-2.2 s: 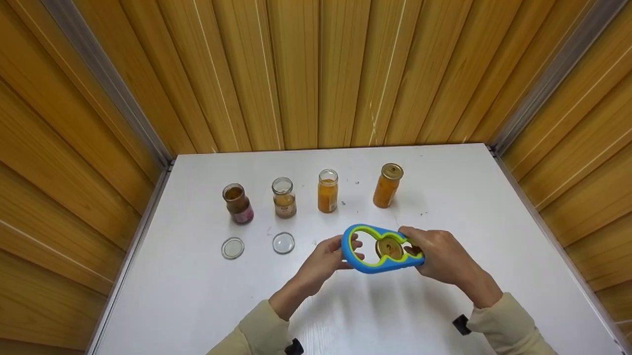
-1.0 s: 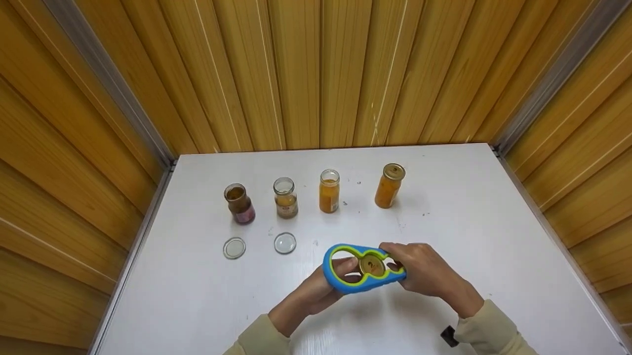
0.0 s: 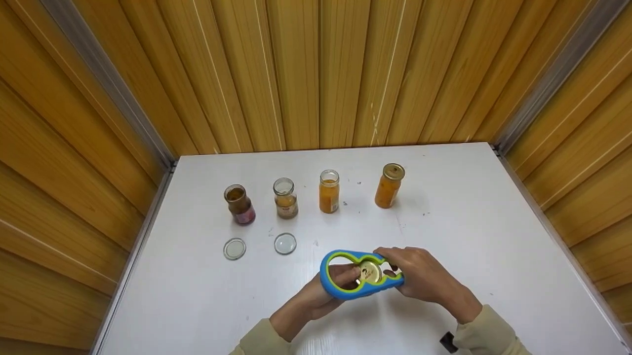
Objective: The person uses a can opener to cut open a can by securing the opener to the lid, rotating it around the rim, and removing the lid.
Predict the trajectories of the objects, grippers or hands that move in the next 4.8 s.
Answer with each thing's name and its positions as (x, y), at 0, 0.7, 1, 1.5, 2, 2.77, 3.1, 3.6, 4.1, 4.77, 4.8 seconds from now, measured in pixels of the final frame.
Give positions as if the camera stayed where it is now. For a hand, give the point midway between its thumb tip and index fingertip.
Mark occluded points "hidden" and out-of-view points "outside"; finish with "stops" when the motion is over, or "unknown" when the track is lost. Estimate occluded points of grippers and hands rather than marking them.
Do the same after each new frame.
blue and green jar opener: (361, 273) (374, 265) (383, 260) (389, 256) (393, 254) (396, 256) (399, 257) (403, 258) (407, 259) (413, 253) (413, 252)
gold metal jar lid: (369, 272) (351, 268) (334, 263) (321, 237) (324, 219) (327, 226) (329, 229) (333, 233) stops
left hand: (374, 272) (356, 269) (337, 258) (321, 232) (325, 215) (335, 227) (340, 228) (343, 231) (341, 236) (344, 227) (344, 227)
right hand: (385, 271) (399, 266) (408, 262) (415, 259) (419, 259) (423, 262) (425, 263) (429, 266) (433, 266) (439, 262) (440, 262)

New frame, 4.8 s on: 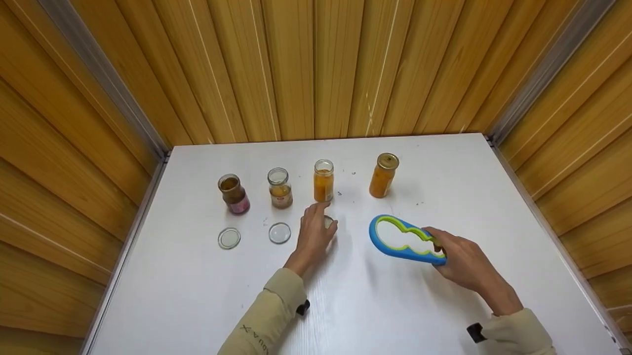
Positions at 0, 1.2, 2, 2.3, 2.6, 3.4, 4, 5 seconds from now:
blue and green jar opener: (406, 241) (435, 222) (445, 218) (449, 219) (450, 219) (444, 215) (427, 214) (374, 231)
gold metal jar lid: (388, 161) (388, 161) (388, 161) (388, 161) (388, 161) (387, 168) (382, 193) (359, 235)
glass jar with orange contents: (382, 178) (382, 178) (382, 178) (382, 178) (383, 176) (381, 184) (377, 209) (356, 250)
left hand: (338, 216) (365, 194) (379, 180) (383, 178) (388, 173) (390, 177) (389, 203) (371, 248)
right hand: (432, 250) (462, 236) (473, 235) (476, 236) (476, 235) (470, 231) (455, 229) (402, 240)

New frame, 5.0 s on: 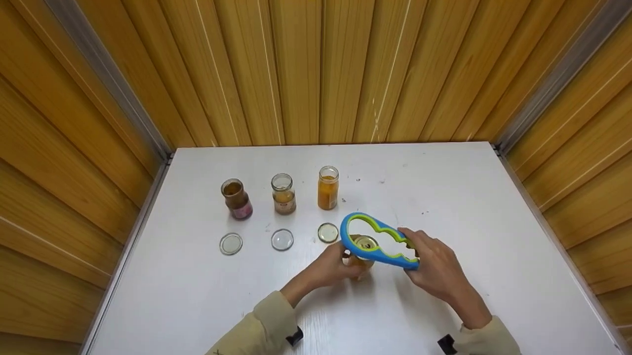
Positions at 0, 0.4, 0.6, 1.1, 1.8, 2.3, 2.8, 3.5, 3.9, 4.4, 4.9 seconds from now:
blue and green jar opener: (379, 242) (360, 254) (354, 261) (350, 262) (349, 260) (349, 260) (350, 262) (354, 281) (357, 291) (356, 294) (369, 264)
gold metal jar lid: (364, 246) (359, 262) (358, 263) (359, 263) (359, 263) (359, 264) (360, 267) (364, 280) (365, 285) (366, 287) (379, 260)
glass jar with orange contents: (360, 260) (355, 275) (354, 276) (354, 277) (354, 278) (353, 279) (354, 280) (359, 290) (360, 295) stops
left hand: (375, 259) (367, 270) (365, 271) (368, 270) (367, 271) (367, 272) (370, 274) (372, 291) (369, 298) (366, 303) (371, 304)
right hand: (408, 251) (388, 261) (384, 265) (382, 268) (386, 273) (390, 279) (391, 278) (394, 278) (392, 277) (388, 277) (400, 258)

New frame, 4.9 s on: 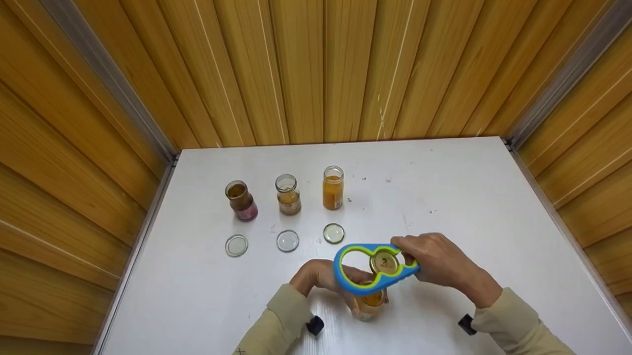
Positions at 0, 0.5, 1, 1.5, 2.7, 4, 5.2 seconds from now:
blue and green jar opener: (375, 266) (395, 248) (416, 237) (433, 233) (452, 229) (456, 229) (459, 230)
gold metal jar lid: (385, 262) (403, 247) (424, 238) (440, 236) (459, 233) (463, 233) (465, 235)
glass jar with orange contents: (368, 301) (369, 298) (369, 288) (371, 273) (375, 229) (380, 197) (377, 183)
left hand: (378, 306) (380, 306) (380, 295) (383, 280) (387, 228) (390, 194) (386, 181)
right hand: (408, 260) (427, 248) (450, 243) (466, 243) (484, 243) (486, 244) (489, 246)

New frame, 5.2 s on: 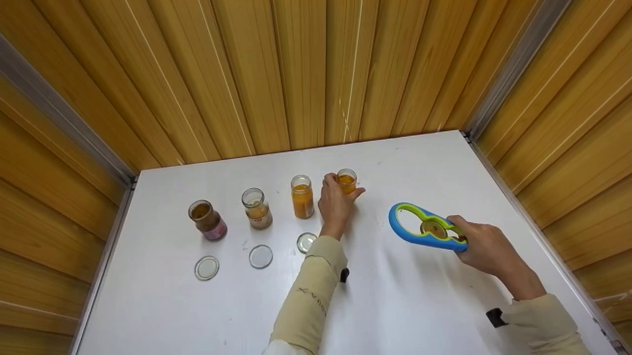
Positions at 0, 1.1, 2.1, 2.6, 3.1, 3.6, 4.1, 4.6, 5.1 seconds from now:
blue and green jar opener: (428, 227) (421, 224) (405, 231) (395, 242) (382, 256) (375, 264) (371, 273) (368, 278) (365, 280)
gold metal jar lid: (433, 231) (427, 227) (412, 234) (402, 244) (389, 257) (382, 265) (378, 273) (376, 277) (373, 279)
left hand: (354, 185) (352, 203) (369, 231) (373, 241) (377, 254) (378, 261) (379, 269) (377, 277) (376, 278)
right hand: (456, 240) (449, 236) (436, 241) (426, 249) (411, 261) (405, 268) (399, 274) (395, 278) (392, 280)

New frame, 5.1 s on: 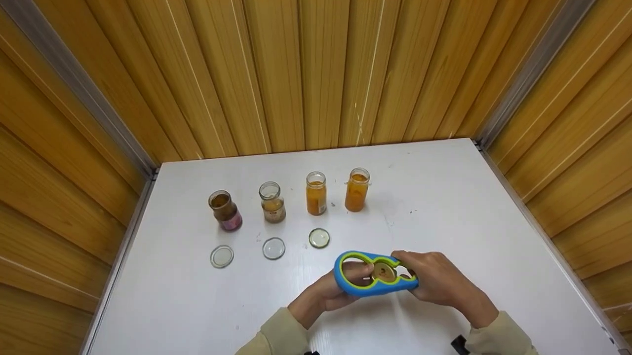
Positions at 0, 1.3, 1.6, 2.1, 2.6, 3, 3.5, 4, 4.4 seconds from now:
blue and green jar opener: (375, 274) (400, 257) (408, 252) (420, 247) (425, 244) (429, 244) stops
gold metal jar lid: (383, 272) (358, 269) (349, 252) (346, 224) (357, 213) (361, 219) (365, 226) (363, 230) (365, 232)
left hand: (387, 270) (363, 259) (351, 243) (351, 221) (365, 214) (370, 221) (374, 228) (372, 233) (374, 235)
right hand: (402, 275) (427, 264) (436, 260) (446, 258) (453, 256) (457, 257) stops

